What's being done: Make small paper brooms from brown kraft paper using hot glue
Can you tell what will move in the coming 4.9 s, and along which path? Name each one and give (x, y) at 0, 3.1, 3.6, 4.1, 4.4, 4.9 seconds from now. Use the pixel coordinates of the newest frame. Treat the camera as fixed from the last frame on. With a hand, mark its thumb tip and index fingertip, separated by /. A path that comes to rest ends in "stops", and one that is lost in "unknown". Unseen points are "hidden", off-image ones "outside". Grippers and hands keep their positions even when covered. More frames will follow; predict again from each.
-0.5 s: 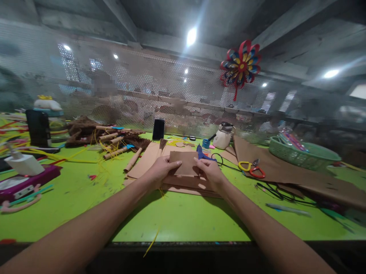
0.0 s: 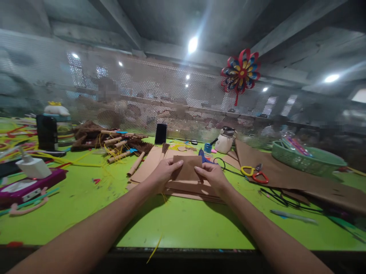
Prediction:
small brown kraft paper piece: (187, 168) (180, 167) (190, 222) (192, 206) (190, 208) (193, 203)
small brown kraft paper piece: hidden hidden (202, 177) (194, 172) (201, 173) (201, 173)
left hand: (186, 162)/(188, 163) (181, 159)/(178, 159) (196, 202)/(195, 200) (194, 189)/(196, 187) (195, 194)/(194, 193) (198, 191)/(199, 191)

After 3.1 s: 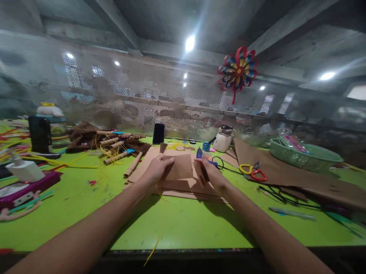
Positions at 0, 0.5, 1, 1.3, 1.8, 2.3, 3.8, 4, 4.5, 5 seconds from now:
small brown kraft paper piece: (178, 167) (188, 223) (190, 206) (188, 208) (192, 203) (194, 202) (192, 182) (193, 183) (195, 185) (193, 189)
small brown kraft paper piece: hidden (201, 177) (191, 172) (192, 167) stops
blue hot glue gun: (200, 155) (200, 155) (200, 155) (202, 158) (205, 154) (201, 164) (199, 159) stops
left hand: (178, 159)/(176, 159) (194, 202)/(193, 200) (193, 189)/(194, 187) (193, 194)/(193, 193) (196, 190)/(198, 190) (197, 187)/(196, 188) (191, 171)/(192, 169) (191, 172)/(193, 168) (190, 174)/(192, 170) (194, 174)/(193, 181)

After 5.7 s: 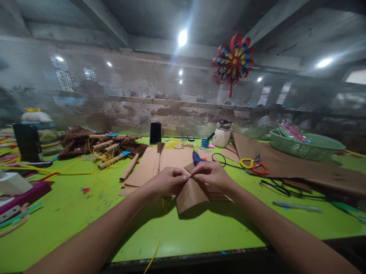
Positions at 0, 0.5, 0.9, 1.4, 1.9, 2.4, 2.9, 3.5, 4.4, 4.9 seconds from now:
small brown kraft paper piece: (191, 195) (192, 189) (190, 188) (191, 189) (192, 191) (190, 192) (191, 192) (194, 187) (194, 191) (191, 193)
right hand: (195, 177)/(192, 176) (200, 170)/(198, 167) (191, 173)/(193, 175) (192, 170)/(193, 171) (192, 173)/(193, 174) (191, 172)/(193, 176) (192, 168)/(193, 174) (198, 162)/(197, 167) (195, 167)/(198, 176) (190, 175)/(192, 178)

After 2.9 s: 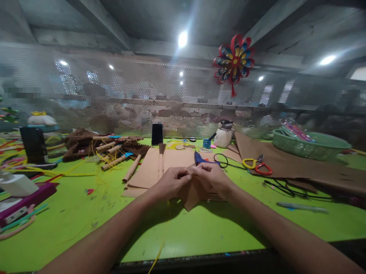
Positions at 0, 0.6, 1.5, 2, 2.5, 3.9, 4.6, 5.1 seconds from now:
left hand: (195, 177)/(193, 182) (194, 176)/(190, 182) (194, 177)/(189, 183) (195, 177)/(190, 184) (193, 180)/(187, 186) (193, 180)/(189, 184) stops
right hand: (194, 168)/(195, 174) (200, 163)/(199, 168) (197, 167)/(200, 177) (193, 176)/(194, 179) (194, 176)/(194, 178) (196, 173)/(196, 174) (199, 166)/(201, 169) (195, 170)/(195, 174)

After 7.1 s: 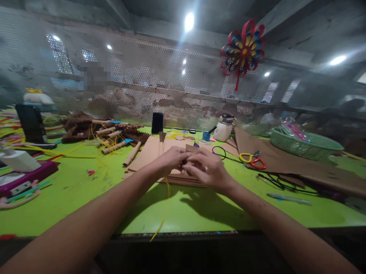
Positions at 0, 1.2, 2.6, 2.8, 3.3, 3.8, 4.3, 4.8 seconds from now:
small brown kraft paper piece: (193, 152) (191, 181) (190, 181) (190, 181) (191, 179) (189, 182) stops
left hand: (197, 157)/(193, 164) (191, 170)/(189, 173) (180, 177)/(182, 177) (176, 179)/(180, 176) (181, 173)/(181, 175) (187, 165)/(182, 171) (194, 172)/(190, 176) (192, 173)/(192, 174)
right hand: (188, 164)/(186, 163) (195, 171)/(196, 174) (199, 175)/(199, 176) (200, 174)/(201, 177) (202, 174)/(202, 176) (199, 176)/(201, 177) (201, 170)/(202, 175) (198, 171)/(197, 173)

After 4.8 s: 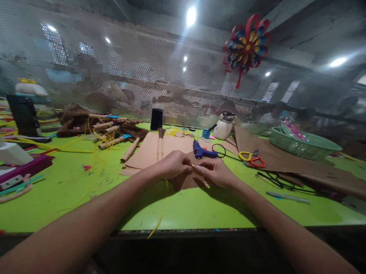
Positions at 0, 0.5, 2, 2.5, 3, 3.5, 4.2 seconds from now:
small brown kraft paper piece: (186, 180) (193, 177) (196, 177) (196, 176) (195, 174) (203, 176) (201, 179)
left hand: (191, 170)/(191, 172) (194, 167)/(188, 175) (199, 168)/(195, 172) (195, 169)/(191, 173) (192, 167)/(184, 173) (195, 167)/(187, 173) (198, 159)/(197, 165)
right hand: (197, 168)/(196, 171) (202, 166)/(202, 169) (199, 167)/(200, 170) (203, 166)/(205, 169) (205, 166)/(208, 168) (215, 160)/(206, 154) (201, 169)/(204, 172)

